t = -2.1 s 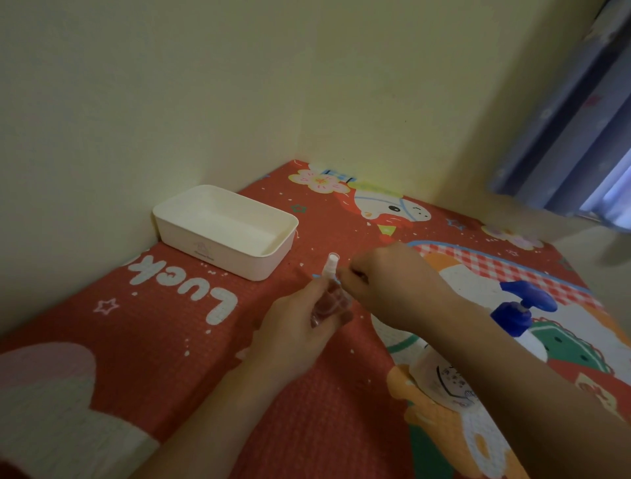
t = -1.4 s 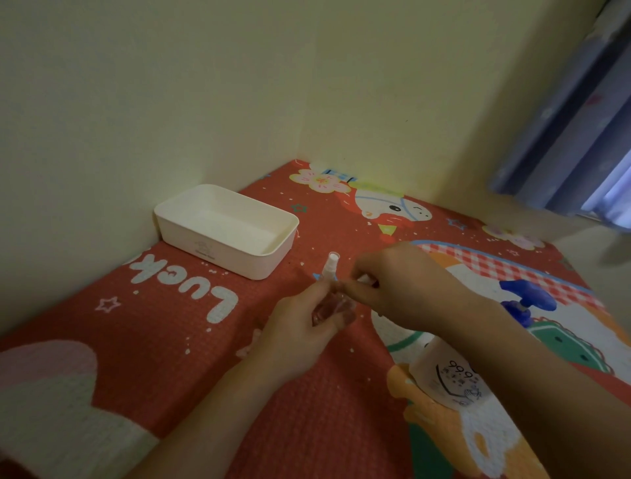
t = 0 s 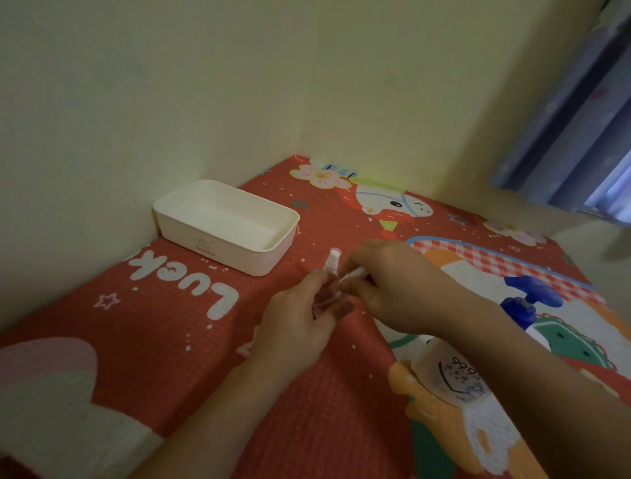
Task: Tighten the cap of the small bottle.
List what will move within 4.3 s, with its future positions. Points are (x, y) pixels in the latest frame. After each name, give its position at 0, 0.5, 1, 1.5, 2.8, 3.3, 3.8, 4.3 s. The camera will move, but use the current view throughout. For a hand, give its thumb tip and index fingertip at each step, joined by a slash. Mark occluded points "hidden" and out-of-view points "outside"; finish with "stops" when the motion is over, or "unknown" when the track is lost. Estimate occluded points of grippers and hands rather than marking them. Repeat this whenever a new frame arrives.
small clear spray bottle: (333, 289) (358, 278) (346, 281) stops
small pinkish clear bottle: hidden hidden hidden hidden (317, 290) (339, 268) (337, 264) (346, 272)
white spray cap with tube: hidden hidden hidden hidden hidden (376, 219) (382, 236) (378, 258)
left hand: (351, 301)/(343, 274) (364, 300)/(345, 258) (313, 283)/(320, 282) (315, 285)/(322, 285) (330, 285)/(332, 275) (359, 286)/(341, 243) (344, 270)/(333, 248) (351, 281)/(344, 254)
right hand: (341, 276)/(339, 276) (363, 256)/(361, 247) (354, 265)/(349, 255) (352, 244)/(363, 228) (398, 235)/(396, 203) (366, 216)/(364, 196) (356, 227)/(367, 247) (377, 212)/(380, 253)

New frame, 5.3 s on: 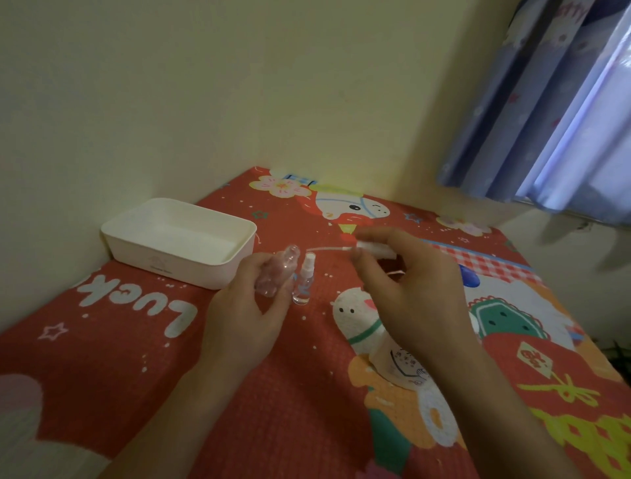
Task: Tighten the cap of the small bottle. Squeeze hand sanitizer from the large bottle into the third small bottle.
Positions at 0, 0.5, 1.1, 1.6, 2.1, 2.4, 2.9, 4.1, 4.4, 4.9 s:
small pinkish clear bottle: (277, 272) (310, 281) (358, 299) (391, 293) (397, 289) (400, 288) (394, 293) (389, 291) (395, 286) (388, 289)
white spray cap with tube: (373, 250) (343, 360) (348, 373) stops
left hand: (290, 282)/(276, 258) (321, 293)/(312, 276) (365, 306)/(367, 289) (401, 302)/(408, 278) (409, 292)/(413, 259) (412, 292)/(418, 260) (408, 291)/(415, 261) (407, 292)/(409, 268) (412, 286)/(413, 263) (409, 286)/(411, 269)
right hand: (359, 249)/(355, 235) (333, 353)/(341, 357) (380, 347)/(380, 356) (497, 248)/(465, 267) (444, 245)/(426, 269) (427, 260)/(418, 267) (435, 271)/(414, 272) (428, 269)/(418, 275) (430, 267)/(417, 267) (428, 271)/(420, 280)

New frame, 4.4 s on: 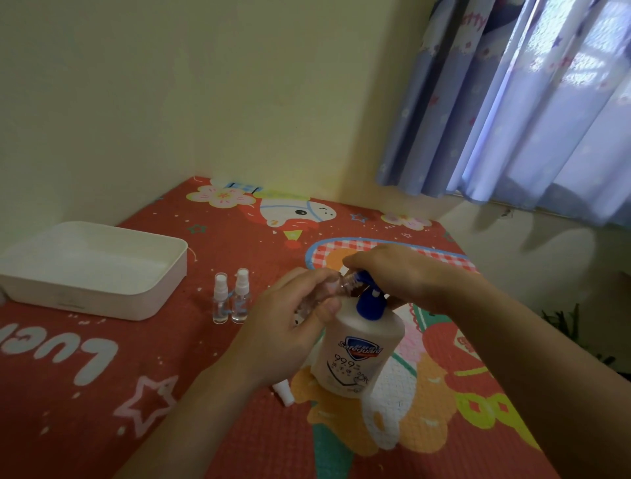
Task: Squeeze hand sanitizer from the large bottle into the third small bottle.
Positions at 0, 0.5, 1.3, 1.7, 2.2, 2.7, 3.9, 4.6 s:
left hand: (336, 296)/(339, 272) (333, 297)/(339, 277) (334, 294)/(339, 270) (332, 301)/(338, 272) (339, 300)/(331, 276) (333, 302)/(328, 279) (338, 297)/(336, 276) (335, 301)/(333, 280)
right hand: (357, 273)/(347, 273) (358, 276)/(353, 286) (361, 275)/(352, 278) (357, 275)/(351, 284) (364, 278)/(353, 275) (358, 277)/(351, 285) (352, 270)/(350, 277) (355, 275)/(352, 285)

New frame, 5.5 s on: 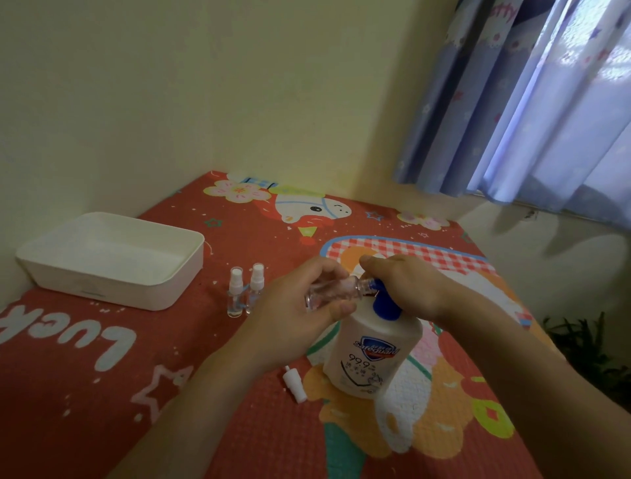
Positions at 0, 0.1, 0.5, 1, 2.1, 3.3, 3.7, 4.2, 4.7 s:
right hand: (370, 266)/(360, 265) (373, 267)/(362, 266) (357, 245)/(358, 276) (372, 275)/(370, 282) (372, 272)/(370, 280) (373, 273)/(371, 282) (373, 270)/(369, 279) (376, 276)/(377, 287) (378, 275)/(376, 283)

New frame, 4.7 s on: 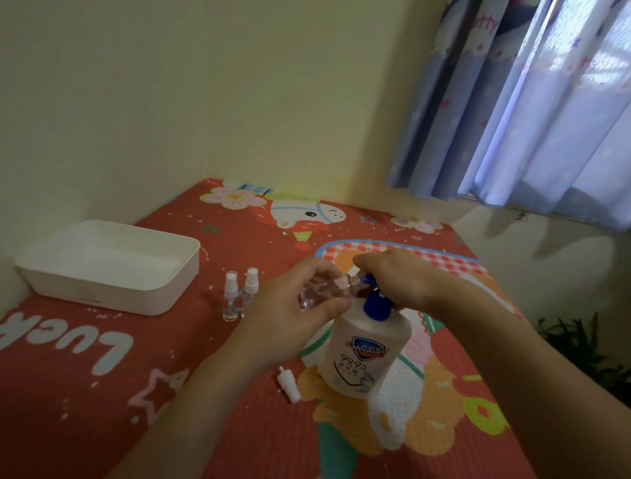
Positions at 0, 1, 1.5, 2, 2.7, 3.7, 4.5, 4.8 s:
right hand: (367, 276)/(366, 284) (366, 274)/(365, 283) (368, 275)/(365, 285) (366, 275)/(366, 285) (352, 258)/(358, 282) (355, 259)/(357, 280) (366, 275)/(364, 285) (353, 259)/(355, 278)

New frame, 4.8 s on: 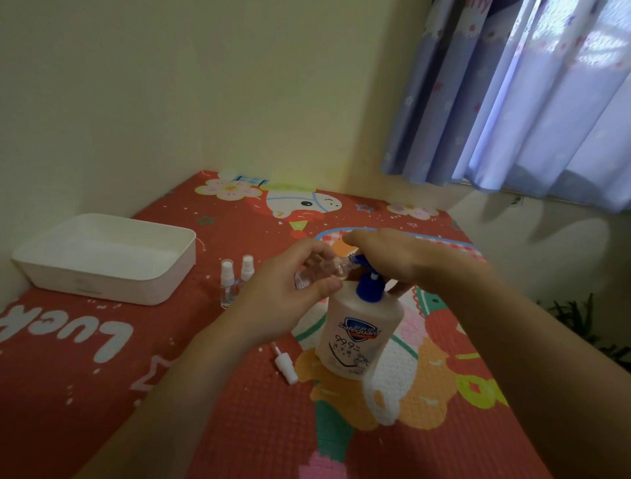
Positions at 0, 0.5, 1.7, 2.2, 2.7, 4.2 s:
right hand: (345, 242)/(348, 261) (361, 261)/(361, 271) (341, 248)/(348, 260) (362, 260)/(365, 270) (349, 250)/(348, 261) (392, 250)/(365, 250)

